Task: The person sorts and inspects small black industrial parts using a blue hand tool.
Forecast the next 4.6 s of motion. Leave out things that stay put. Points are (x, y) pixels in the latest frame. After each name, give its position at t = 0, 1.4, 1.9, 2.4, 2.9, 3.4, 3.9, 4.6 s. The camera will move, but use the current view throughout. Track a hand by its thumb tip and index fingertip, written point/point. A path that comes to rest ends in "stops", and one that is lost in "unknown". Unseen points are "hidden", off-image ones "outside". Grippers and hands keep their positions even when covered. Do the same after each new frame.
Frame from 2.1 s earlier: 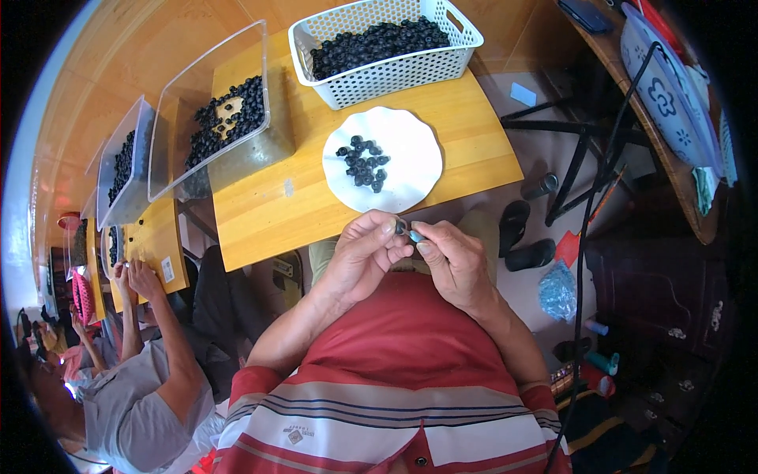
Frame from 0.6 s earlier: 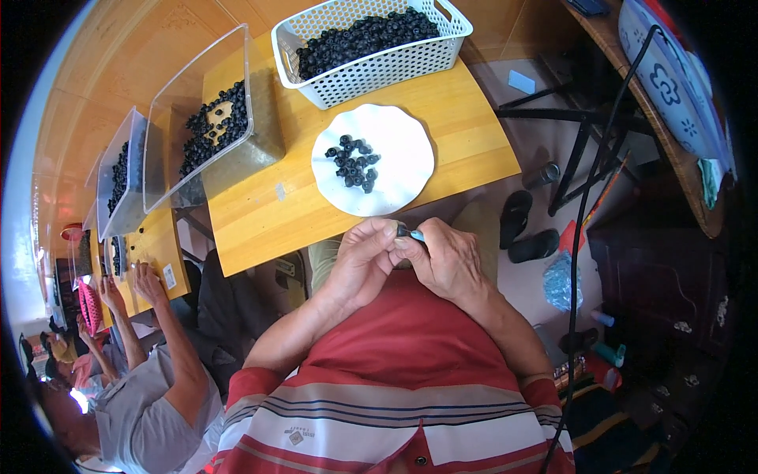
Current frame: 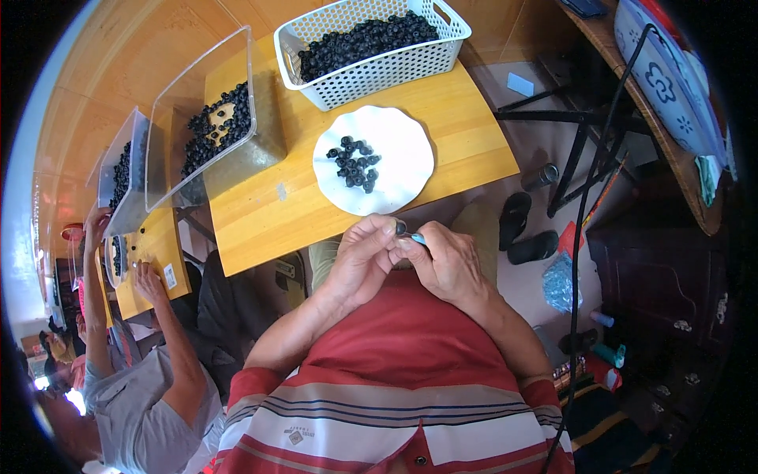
small blue hand tool: (417, 238) (455, 249) (454, 247) (455, 246) (448, 237) (419, 227) (412, 231) (419, 218)
small black part: (373, 159) hidden (381, 155) (374, 161) (383, 191) (389, 209) (394, 220) (400, 250)
left hand: (386, 227)/(394, 226) (375, 162)/(378, 159) (380, 163)/(387, 154) (368, 164)/(369, 155) (374, 197)/(376, 184) (375, 217)/(379, 200) (381, 226)/(384, 212) (383, 249)/(386, 238)
right hand: (404, 244)/(422, 246) (441, 246)/(453, 254) (438, 245)/(450, 254) (439, 242)/(451, 254) (432, 237)/(442, 244) (421, 234)/(419, 214) (412, 240)/(414, 217) (419, 229)/(419, 213)

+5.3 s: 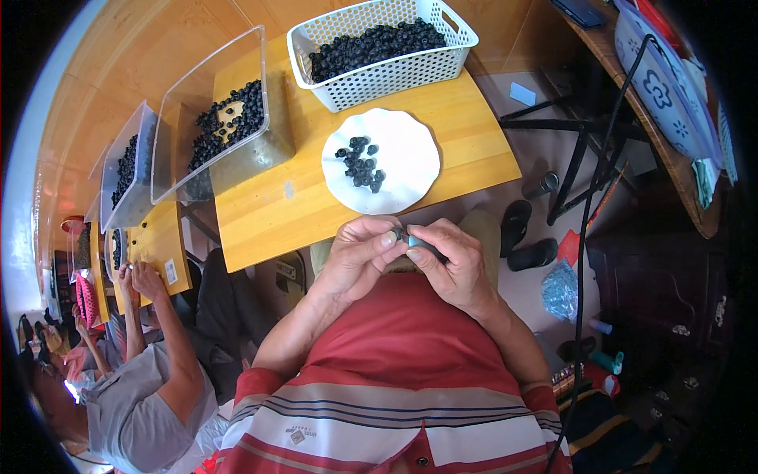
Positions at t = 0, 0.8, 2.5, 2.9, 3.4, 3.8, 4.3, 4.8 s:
small blue hand tool: (413, 241) (408, 240) (418, 240) (432, 247) (455, 247) (446, 249) (451, 248) (451, 241)
small black part: (398, 233) (391, 233) (403, 237) (399, 182) hidden hidden hidden hidden
left hand: (384, 238)/(384, 226) (377, 236)/(379, 226) (390, 238)/(391, 230) (390, 186)/(388, 184) (377, 140)/(379, 132) (380, 180)/(383, 174) (394, 179)/(399, 169) (382, 183)/(381, 177)
right hand: (411, 250)/(414, 229) (408, 249)/(409, 229) (407, 244)/(420, 248) (418, 251)/(430, 253) (442, 246)/(449, 248) (435, 248)/(442, 250) (440, 249)/(445, 250) (438, 241)/(443, 248)

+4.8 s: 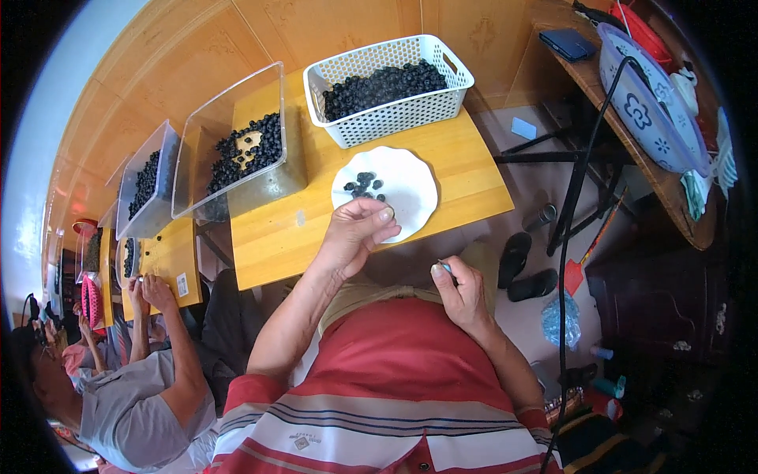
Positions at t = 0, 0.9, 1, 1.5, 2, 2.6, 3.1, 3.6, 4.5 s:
small blue hand tool: (447, 268) (420, 255) (420, 256) (415, 260) (423, 249) (411, 268) (411, 267) (416, 266) (436, 267)
small black part: (390, 213) (402, 246) (402, 247) (404, 253) (401, 276) (396, 260) (400, 266) (398, 265) hidden
left hand: (385, 214)/(384, 208) (391, 246)/(395, 238) (391, 247)/(396, 239) (392, 253)/(398, 246) (388, 271)/(394, 264) (383, 257)/(390, 253) (387, 262)/(395, 259) (387, 260)/(396, 257) (380, 133)/(375, 122)
right hand: (434, 267)/(440, 274) (421, 260)/(423, 244) (420, 260)/(422, 244) (415, 267)/(418, 250) (417, 260)/(421, 248) (408, 276)/(413, 257) (409, 275)/(411, 256) (415, 272)/(416, 255) (439, 270)/(436, 260)

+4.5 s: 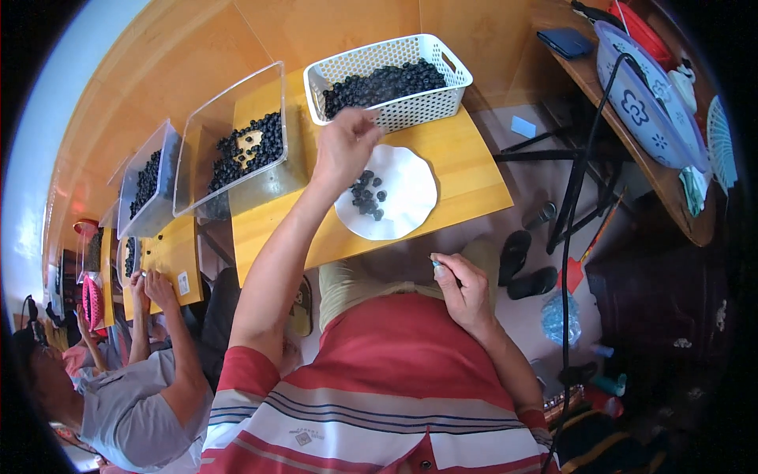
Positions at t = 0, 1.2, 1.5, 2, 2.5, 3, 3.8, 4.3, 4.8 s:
small blue hand tool: (436, 264) (434, 264) (430, 256) (415, 253) (412, 257) stops
small black part: (381, 196) (394, 206) (395, 224) (400, 244) (398, 249) (397, 251) (396, 253) (396, 258) (399, 258)
left hand: (379, 132)/(373, 121) (389, 213)/(393, 200) (383, 228)/(389, 217) (385, 245)/(396, 233) (384, 248)/(394, 241) (383, 250)/(393, 243) (384, 250)/(394, 245) (385, 255)/(390, 254) (387, 255)/(396, 252)
right hand: (438, 268)/(435, 257) (437, 265)/(433, 258) (433, 257)/(429, 247) (416, 259)/(419, 242) (410, 265)/(415, 248) (408, 269)/(412, 250) (409, 266)/(412, 247) stops

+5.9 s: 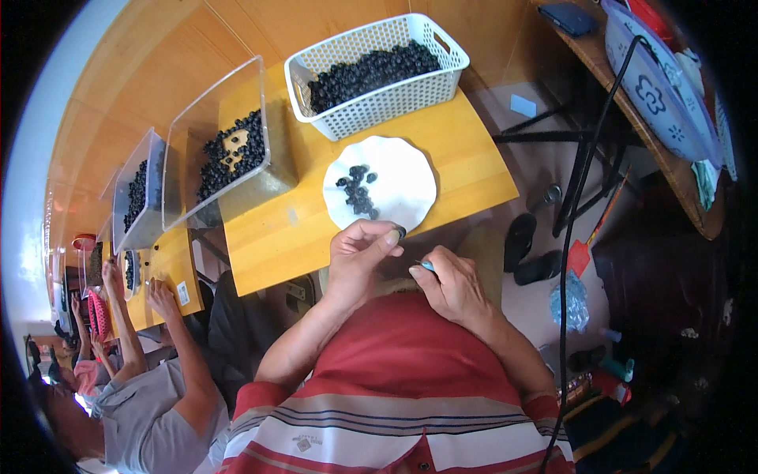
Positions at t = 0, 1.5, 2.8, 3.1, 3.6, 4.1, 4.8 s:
small blue hand tool: (426, 265) (446, 262) (414, 261) (413, 265) (420, 262) (411, 271) (411, 271)
small black part: (371, 178) (397, 207) (402, 253) (400, 258) (398, 265) stops
left hand: (389, 234)/(391, 230) (393, 214)/(396, 204) (388, 256)/(395, 245) (386, 260)/(393, 253) (384, 266)/(390, 261) stops
right hand: (412, 271)/(428, 270) (431, 261)/(441, 267) (412, 270)/(418, 251) (410, 271)/(416, 254) (419, 267)/(419, 248) (408, 279)/(412, 259) (409, 278)/(413, 260)

